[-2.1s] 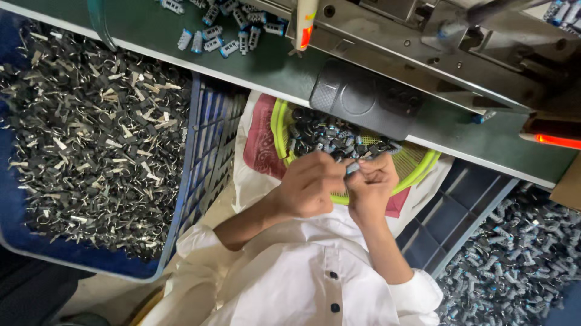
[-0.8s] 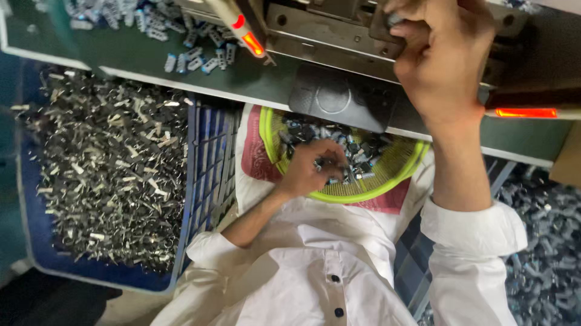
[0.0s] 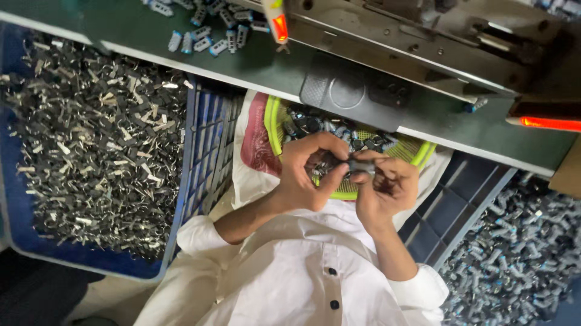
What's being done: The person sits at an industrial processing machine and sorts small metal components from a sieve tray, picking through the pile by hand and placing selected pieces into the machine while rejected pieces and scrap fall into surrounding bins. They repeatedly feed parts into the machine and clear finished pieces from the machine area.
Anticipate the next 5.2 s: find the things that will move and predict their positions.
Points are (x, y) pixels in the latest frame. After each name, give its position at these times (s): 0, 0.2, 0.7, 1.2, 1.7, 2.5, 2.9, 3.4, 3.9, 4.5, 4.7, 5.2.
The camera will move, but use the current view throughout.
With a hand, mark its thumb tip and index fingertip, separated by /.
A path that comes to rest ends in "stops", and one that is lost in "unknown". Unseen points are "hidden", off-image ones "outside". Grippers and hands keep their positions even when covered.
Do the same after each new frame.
grey and blue plastic part: (361, 167) (357, 163) (447, 79) outside (441, 4) (441, 4) hidden hidden hidden hidden hidden hidden
left hand: (341, 170)/(337, 158) (341, 169)/(336, 159) (185, 107)/(218, 73) outside (325, 148)/(327, 137) (341, 147)/(339, 145) (347, 33)/(367, 26) (319, 10)/(332, 8) (311, 25)/outside (330, 26)/outside (311, 18)/(310, 13) (323, 10)/outside
right hand: (364, 167)/(382, 162) (354, 166)/(379, 162) (447, 82)/(467, 78) outside (357, 159)/(364, 141) (399, 150)/(394, 149) (358, 169)/(362, 165) (348, 177)/(356, 176) (351, 182)/(356, 180) (355, 185)/(355, 181) stops

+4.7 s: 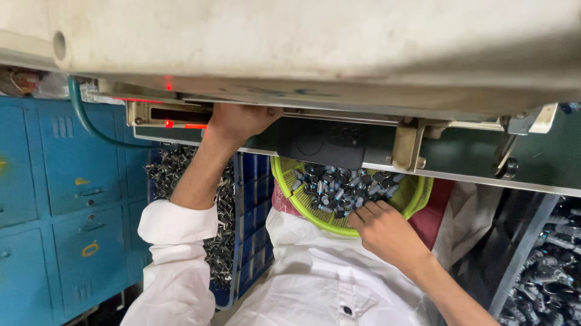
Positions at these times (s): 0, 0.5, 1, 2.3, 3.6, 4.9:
left hand: (271, 99)/(267, 97) (271, 94)/(274, 84) (272, 97)/(268, 88) (285, 90)/(282, 85) (359, 95)/(379, 54) (343, 206)/(338, 202)
right hand: (362, 228)/(361, 223) (362, 230)/(361, 226) (363, 231)/(362, 225) (368, 229)/(366, 219) (363, 217)/(367, 209) (403, 209)/(400, 208)

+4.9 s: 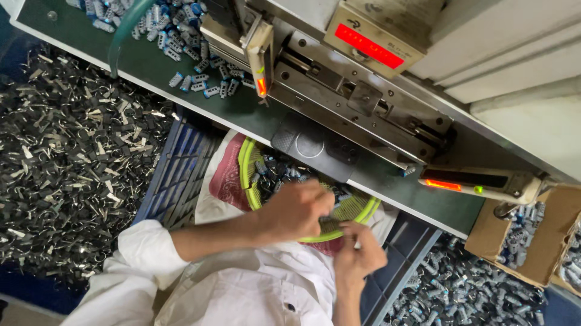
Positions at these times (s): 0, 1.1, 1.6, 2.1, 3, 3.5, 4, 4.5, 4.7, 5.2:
left hand: (321, 214)/(322, 211) (343, 121)/(361, 111) (347, 94)/(358, 86) (345, 98)/(352, 92) (340, 106)/(337, 101) (317, 189)/(329, 186) (204, 68)/(191, 59) unknown
right hand: (348, 226)/(348, 225) (326, 217)/(332, 217) (315, 224)/(319, 222) (316, 226)/(319, 224) (303, 223)/(308, 221) (320, 225)/(326, 214) (346, 203)/(341, 197) (317, 228)/(321, 225) (314, 208)/(318, 202) (295, 219)/(294, 207)

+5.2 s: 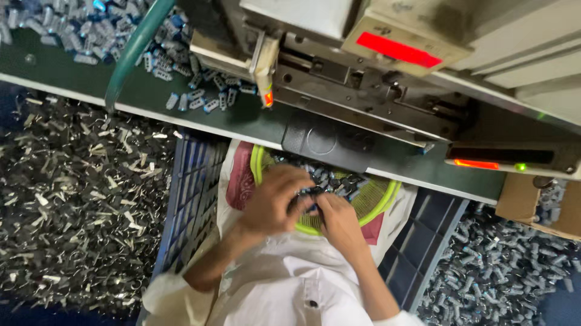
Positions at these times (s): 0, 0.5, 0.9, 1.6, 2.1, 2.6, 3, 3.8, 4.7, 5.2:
grey and blue plastic part: (313, 192) (331, 201) (358, 181) (392, 77) (380, 89) (380, 89) hidden hidden hidden hidden
grey and blue plastic part: hidden hidden hidden hidden hidden (328, 200) (330, 194) (380, 90) hidden hidden
grey and blue plastic part: hidden hidden hidden hidden hidden hidden hidden hidden (325, 210) (354, 195)
black and silver metal clip: hidden hidden hidden hidden hidden hidden hidden hidden (303, 210) (299, 229)
left hand: (312, 203)/(309, 183) (319, 207)/(314, 201) (308, 204)/(303, 198) (293, 208)/(296, 214) (300, 205)/(301, 212) (316, 207)/(310, 199) (277, 222)/(279, 203) (291, 219)/(295, 211) (308, 220)/(307, 210) (309, 232)/(309, 228)
right hand: (317, 213)/(314, 202) (331, 204)/(339, 197) (355, 183)/(373, 182) (413, 82)/(407, 74) (369, 169)/(369, 170) (327, 204)/(342, 195) (328, 194)/(342, 191) (389, 126)/(386, 128) (322, 211)/(328, 205) (348, 195)/(365, 190)

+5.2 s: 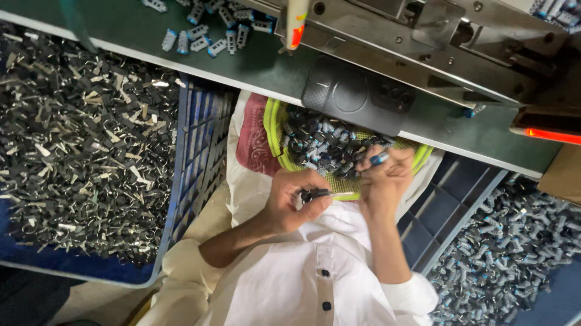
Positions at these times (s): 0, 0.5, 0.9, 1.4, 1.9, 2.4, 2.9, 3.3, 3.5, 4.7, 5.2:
grey and blue plastic part: (379, 158) (459, 19) (443, 19) (443, 19) hidden hidden hidden hidden hidden hidden hidden
grey and blue plastic part: hidden hidden hidden (343, 159) (347, 156) (455, 22) (440, 26) (440, 26) hidden hidden hidden
grey and blue plastic part: hidden hidden hidden hidden hidden hidden (319, 169) (353, 173) (367, 163) hidden hidden
grey and blue plastic part: hidden hidden hidden hidden hidden hidden hidden hidden hidden (328, 157) (345, 162)
black and silver metal clip: hidden hidden hidden hidden hidden hidden (306, 165) (334, 173) (310, 182) hidden hidden
left hand: (329, 198)/(328, 194) (312, 184)/(316, 176) (321, 171)/(319, 184) (333, 168)/(332, 159) (284, 204)/(287, 190) (300, 165)/(298, 157) (311, 170)/(310, 161) (340, 182)/(338, 173) (315, 186)/(318, 174) (316, 163)/(311, 152) (328, 167)/(323, 161)
right hand: (372, 157)/(391, 153) (452, 13)/(471, 16) (362, 175)/(390, 148) (347, 158)/(351, 157) (342, 162)/(353, 155) (463, 15)/(471, 15) (331, 180)/(338, 164) (353, 174)/(369, 170) (355, 173)/(373, 159) (324, 161)/(330, 149) (347, 163)/(365, 163)

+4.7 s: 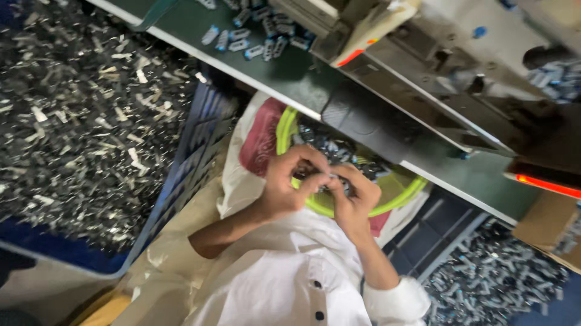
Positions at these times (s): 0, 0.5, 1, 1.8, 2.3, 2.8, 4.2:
grey and blue plastic part: (330, 176) (345, 183) (414, 173) (448, 70) (447, 75) hidden hidden
grey and blue plastic part: hidden hidden hidden hidden (342, 191) (348, 188) (453, 76)
left hand: (321, 179)/(318, 168) (333, 184)/(330, 178) (282, 183)/(286, 180) (320, 134)/(318, 133) (336, 191)/(339, 184) (331, 200)/(348, 198) (324, 186)/(321, 172)
right hand: (328, 178)/(336, 168) (347, 184)/(364, 188) (420, 169)/(432, 182) (461, 116)/(464, 107) (349, 186)/(350, 181) (351, 190)/(360, 188) (340, 186)/(346, 184)

